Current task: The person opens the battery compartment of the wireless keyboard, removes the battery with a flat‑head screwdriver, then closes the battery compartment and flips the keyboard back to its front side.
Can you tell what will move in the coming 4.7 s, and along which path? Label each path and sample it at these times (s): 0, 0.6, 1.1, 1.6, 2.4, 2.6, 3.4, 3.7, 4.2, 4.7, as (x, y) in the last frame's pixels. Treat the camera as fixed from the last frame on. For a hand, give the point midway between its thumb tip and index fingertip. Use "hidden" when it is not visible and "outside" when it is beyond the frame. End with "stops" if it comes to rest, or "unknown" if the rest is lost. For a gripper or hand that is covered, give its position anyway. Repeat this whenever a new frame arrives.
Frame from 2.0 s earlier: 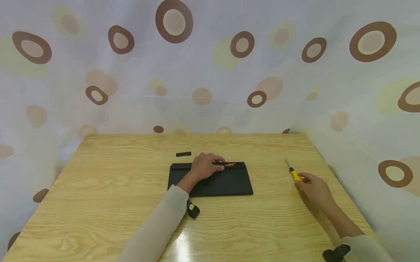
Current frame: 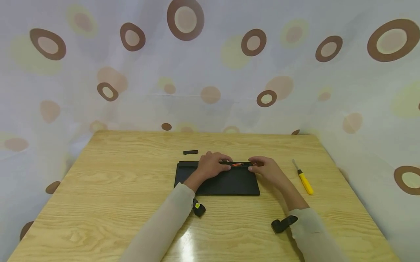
small orange and black battery: (238, 164) (238, 164) (238, 164) (239, 164) (240, 163) (240, 163) (235, 155) (233, 153) (225, 152) (215, 145)
left hand: (236, 162) (236, 162) (237, 161) (244, 164) (246, 163) (246, 164) (243, 156) (238, 153) (229, 152) (220, 147)

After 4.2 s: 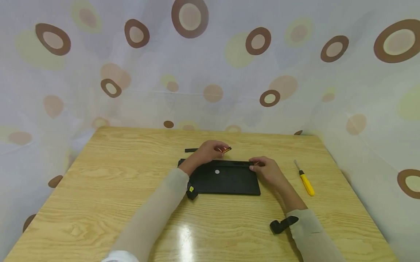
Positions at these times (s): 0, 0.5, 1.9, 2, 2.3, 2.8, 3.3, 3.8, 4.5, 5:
small orange and black battery: (226, 151) (216, 143) (215, 148) stops
small black battery cover: (192, 150) (192, 150) (192, 150) (192, 150) (193, 150) (194, 151) (202, 149) (225, 153) (243, 160) (243, 163)
left hand: (231, 151) (222, 146) (209, 144) (206, 144) (200, 148) (200, 149) (208, 147) (230, 151) (247, 157) (248, 160)

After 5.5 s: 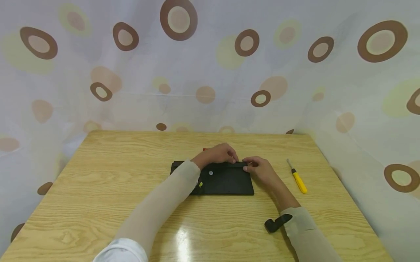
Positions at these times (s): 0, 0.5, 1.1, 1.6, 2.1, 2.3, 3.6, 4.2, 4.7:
black wireless keyboard: (211, 178) (211, 178) (211, 178) (211, 178) (211, 178) (212, 178) (215, 171) (219, 161) (225, 155)
left hand: (240, 160) (240, 161) (239, 161) (241, 161) (248, 163) (250, 164) (252, 150) (250, 128) (243, 117)
right hand: (247, 162) (246, 162) (247, 162) (248, 162) (254, 174) (254, 179) (259, 171) (261, 152) (257, 140)

